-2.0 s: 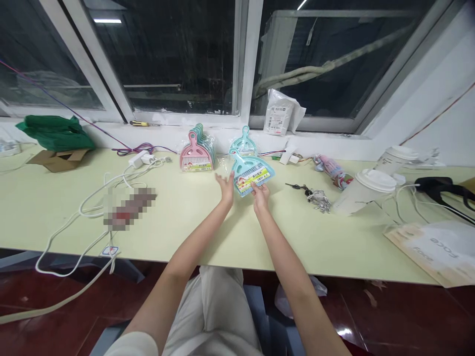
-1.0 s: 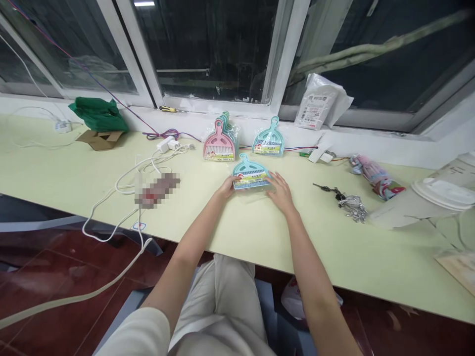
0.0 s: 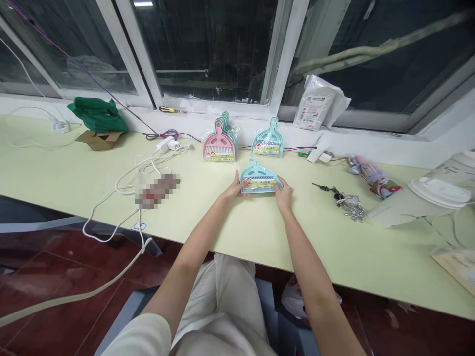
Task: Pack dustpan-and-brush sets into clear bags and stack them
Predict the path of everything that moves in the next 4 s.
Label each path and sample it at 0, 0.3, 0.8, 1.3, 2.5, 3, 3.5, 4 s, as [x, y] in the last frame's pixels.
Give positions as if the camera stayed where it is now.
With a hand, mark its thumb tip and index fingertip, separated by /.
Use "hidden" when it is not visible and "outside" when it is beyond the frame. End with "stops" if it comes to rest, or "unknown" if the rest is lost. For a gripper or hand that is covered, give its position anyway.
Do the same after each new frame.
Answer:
blue dustpan-and-brush set in clear bag: [258, 179] [262, 179] [255, 177] [262, 173] [267, 141] stops
pink dustpan: [219, 144] [219, 144] [219, 144] [219, 144] [219, 144] [219, 144] [219, 144] [237, 161]
pink brush with white bristles: [219, 147] [219, 147] [219, 147] [219, 147] [219, 147] [219, 147] [219, 147] [237, 164]
colorful paper label: [219, 157] [219, 157] [219, 157] [219, 157] [219, 157] [219, 157] [219, 157] [238, 172]
clear plastic bag: [219, 146] [219, 146] [219, 146] [219, 146] [219, 146] [219, 146] [219, 146] [236, 163]
left hand: [252, 181]/[245, 171] [257, 187]/[257, 177] [241, 176]/[237, 169] unknown
right hand: [276, 182]/[277, 176] [280, 183]/[279, 179] [267, 186]/[274, 178] [276, 186]/[282, 180] [279, 147]/[282, 140] [278, 153]/[281, 145] [258, 189]/[250, 186] [253, 186]/[249, 180]

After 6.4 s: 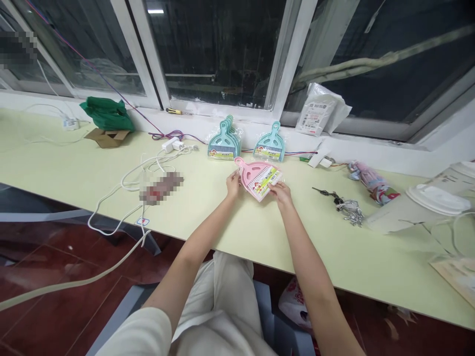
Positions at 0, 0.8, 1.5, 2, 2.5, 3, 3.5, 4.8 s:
pink dustpan: [256, 178] [258, 181] [260, 180] [261, 180] [266, 183] [265, 183] [253, 166] [260, 196]
pink brush with white bristles: [258, 179] [259, 182] [260, 183] [260, 185] [264, 188] [263, 188] [259, 186] [268, 200]
colorful paper label: [265, 183] [267, 185] [274, 182] [313, 192] stops
clear plastic bag: [251, 176] [213, 166] [192, 170] stops
left hand: [239, 171]/[240, 170] [201, 158]/[196, 157] unknown

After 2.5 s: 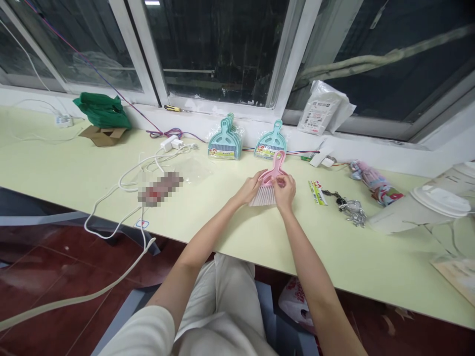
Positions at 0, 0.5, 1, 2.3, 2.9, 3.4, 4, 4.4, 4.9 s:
pink dustpan: [269, 183] [269, 184] [256, 166] [262, 196] [275, 198] [271, 195] [273, 190] [259, 180] [247, 173]
pink brush with white bristles: [267, 189] [266, 188] [263, 187] [271, 200] [276, 198] [272, 196] [274, 191] [261, 183] [249, 175]
colorful paper label: [318, 193] [318, 193] [318, 193] [318, 193] [318, 193] [318, 193] [318, 193] [315, 188] [278, 189]
left hand: [263, 179]/[269, 170] [259, 179]/[267, 172] [246, 168]/[247, 160] [254, 188]/[252, 189] [259, 192]/[262, 193] [258, 192]/[259, 193] [260, 184]/[259, 173] [254, 180]/[253, 178] [240, 173]/[240, 172]
right hand: [273, 177]/[275, 180] [272, 177]/[275, 180] [271, 177]/[273, 181] [272, 190]/[274, 185] [268, 192]/[268, 188] [268, 192]/[266, 189] [271, 186]/[271, 182] [309, 192]/[314, 182] [276, 189]/[272, 186]

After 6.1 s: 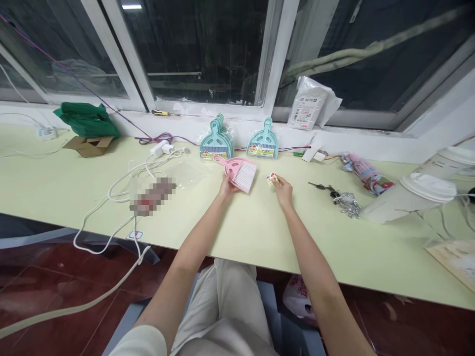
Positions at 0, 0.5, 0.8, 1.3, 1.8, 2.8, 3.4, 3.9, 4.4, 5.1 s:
pink dustpan: [240, 173] [248, 176] [249, 178] [258, 177] [260, 176] [248, 184] [256, 175] stops
pink brush with white bristles: [242, 175] [251, 178] [251, 179] [260, 178] [261, 177] [250, 185] [257, 177] stops
colorful paper label: [272, 180] [257, 181] [256, 181] [265, 182] [267, 181] [256, 186] [262, 180] [265, 178] [262, 180] [265, 178]
clear plastic bag: [186, 174] [186, 174] [186, 174] [191, 176] [213, 183] [229, 173] [230, 167] [229, 169] [235, 169] [250, 174]
left hand: [232, 170]/[232, 169] [249, 181]/[243, 172] [251, 187]/[245, 171] [226, 173]/[229, 170] [235, 185]/[238, 182] [229, 175]/[231, 175] [240, 173]/[228, 162] [232, 172]/[223, 160] [240, 176]/[238, 168] [249, 178]/[253, 177]
right hand: [273, 180]/[273, 176] [253, 188]/[252, 177] [259, 182]/[265, 173] [265, 183]/[269, 180] [269, 183]/[273, 178] [258, 187]/[260, 183] [264, 181]/[267, 177] [267, 180]/[270, 176] [262, 182]/[265, 178] [263, 181]/[267, 177]

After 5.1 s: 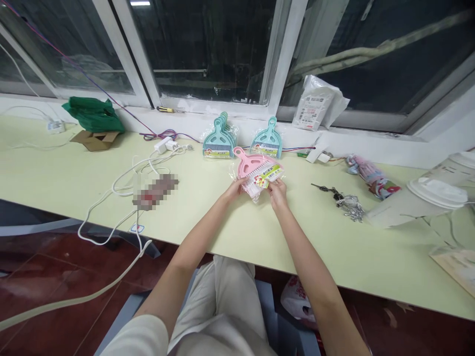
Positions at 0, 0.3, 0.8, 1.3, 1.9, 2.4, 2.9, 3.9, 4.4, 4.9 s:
pink dustpan: [256, 172] [261, 169] [253, 172] [248, 172] [240, 182] [256, 172] [262, 166] [247, 177] [254, 178] [264, 167]
pink brush with white bristles: [258, 175] [261, 171] [256, 174] [253, 172] [244, 180] [258, 174] [263, 169] [248, 179] [255, 180] [264, 170]
colorful paper label: [267, 177] [267, 176] [261, 179] [262, 176] [256, 178] [263, 181] [268, 177] [250, 183] [256, 185] [263, 177]
clear plastic bag: [252, 173] [256, 167] [249, 171] [246, 171] [240, 182] [256, 173] [262, 168] [248, 179] [255, 180] [264, 169]
left hand: [251, 177]/[255, 176] [241, 170]/[232, 164] [250, 183]/[254, 177] [259, 187]/[261, 175] [248, 184]/[250, 171] [249, 175]/[236, 160] [259, 178]/[259, 172] unknown
right hand: [264, 180]/[269, 176] [268, 180]/[272, 175] [261, 182]/[266, 177] [258, 182]/[262, 177] [251, 186]/[253, 182] [264, 181]/[267, 177] [269, 178]/[273, 173] [270, 184]/[267, 184] [271, 184]/[272, 178] [277, 179]/[283, 177]

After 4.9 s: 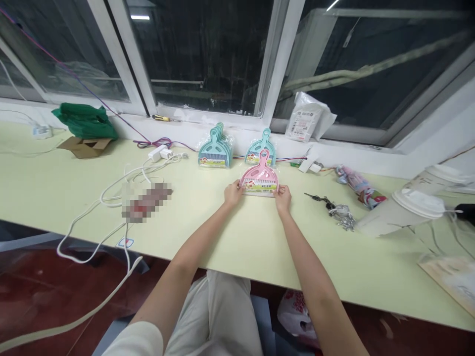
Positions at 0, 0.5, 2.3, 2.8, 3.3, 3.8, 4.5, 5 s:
pink dustpan: [260, 177] [261, 151] [260, 150] [260, 150] [260, 150] [259, 151] [258, 156] [258, 156]
pink brush with white bristles: [260, 180] [261, 154] [260, 153] [260, 154] [260, 153] [260, 155] [257, 160] [257, 160]
colorful paper label: [260, 187] [260, 159] [255, 160] [255, 161] [253, 159] [255, 162] [255, 167] [255, 167]
clear plastic bag: [260, 179] [261, 153] [260, 152] [260, 152] [259, 151] [260, 154] [257, 158] [257, 158]
blue dustpan-and-brush set in clear bag: [214, 153] [214, 153] [216, 158] [217, 163] [218, 165] [218, 166] [183, 169] [204, 175]
left hand: [246, 187]/[244, 184] [247, 162]/[245, 155] [205, 158]/[200, 156] [208, 163]/[204, 161] [209, 164]/[205, 163] [208, 165]/[205, 164] [172, 167]/[172, 168] [190, 171]/[191, 171]
right hand: [273, 189]/[279, 187] [271, 165]/[274, 160] [261, 164]/[256, 159] [261, 168]/[257, 164] [261, 162]/[259, 159] [259, 168]/[258, 168] [214, 169]/[208, 166] [221, 165]/[215, 161]

